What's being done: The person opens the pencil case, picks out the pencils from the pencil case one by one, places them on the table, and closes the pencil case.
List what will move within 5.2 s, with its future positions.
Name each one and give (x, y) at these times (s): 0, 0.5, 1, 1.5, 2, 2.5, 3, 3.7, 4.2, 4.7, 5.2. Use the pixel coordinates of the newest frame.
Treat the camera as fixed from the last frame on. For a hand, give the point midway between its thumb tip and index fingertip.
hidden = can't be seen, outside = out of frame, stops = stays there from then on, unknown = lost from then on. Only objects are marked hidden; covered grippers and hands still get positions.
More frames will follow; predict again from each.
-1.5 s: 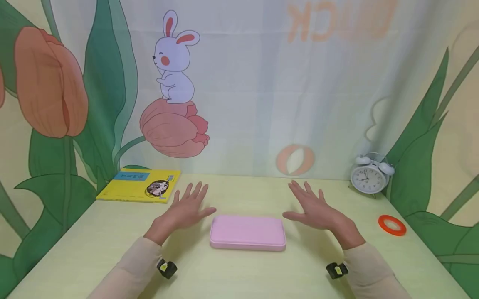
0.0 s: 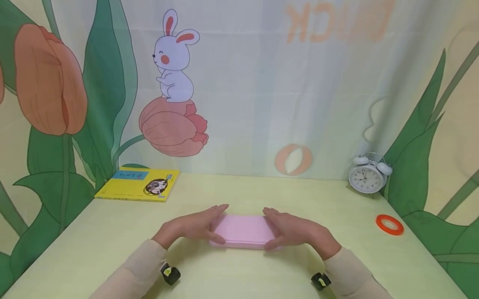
left hand: (228, 216) (230, 219) (231, 220) (233, 219) (235, 219) (235, 219) (235, 221) (235, 222) (234, 221) (228, 214) (225, 215)

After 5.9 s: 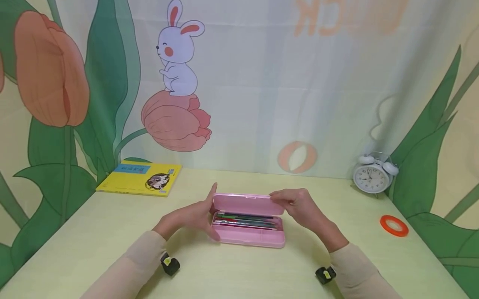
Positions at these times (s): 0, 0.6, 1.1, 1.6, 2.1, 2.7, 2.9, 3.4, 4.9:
left hand: (221, 203) (222, 204) (224, 210) (224, 214) stops
right hand: (270, 197) (270, 205) (275, 208) (275, 213) (273, 215) (273, 217) unknown

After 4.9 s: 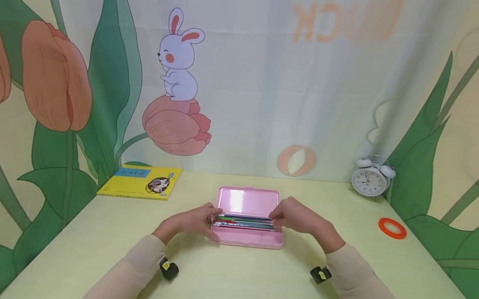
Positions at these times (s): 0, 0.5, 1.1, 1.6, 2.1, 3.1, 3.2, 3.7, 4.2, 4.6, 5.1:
red striped pencil: hidden hidden (244, 226) (245, 226) (246, 224) (272, 212) (275, 211) (301, 217) (312, 224) stops
right hand: (268, 218) (258, 221) (257, 222) (255, 221) (257, 219) (279, 211) (283, 210) (305, 214) (317, 220) stops

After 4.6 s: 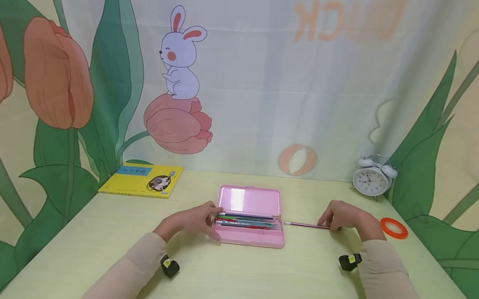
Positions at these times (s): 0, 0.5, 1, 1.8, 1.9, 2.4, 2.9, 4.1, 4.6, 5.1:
right hand: (319, 222) (319, 221) (318, 220) (315, 217) (313, 212) (283, 205) (260, 211) (248, 211) stops

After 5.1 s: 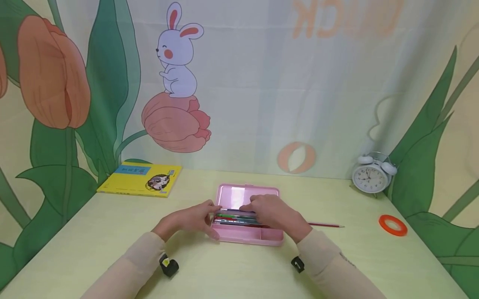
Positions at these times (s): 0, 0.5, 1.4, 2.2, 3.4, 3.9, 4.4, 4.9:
dark blue striped pencil: (249, 212) (259, 208) (307, 212) (318, 214) (313, 229) stops
right hand: (248, 207) (258, 205) (302, 208) (312, 212) (312, 224) stops

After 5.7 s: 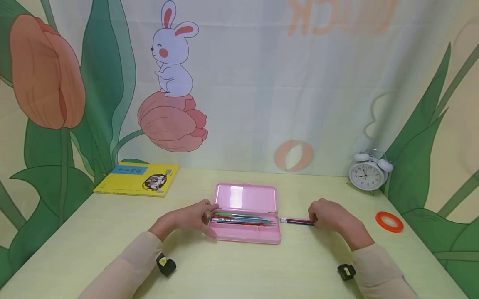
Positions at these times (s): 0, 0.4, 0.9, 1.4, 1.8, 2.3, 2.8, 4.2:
right hand: (309, 218) (310, 217) (308, 217) (308, 218) (306, 219) (306, 218) (281, 209) (247, 213)

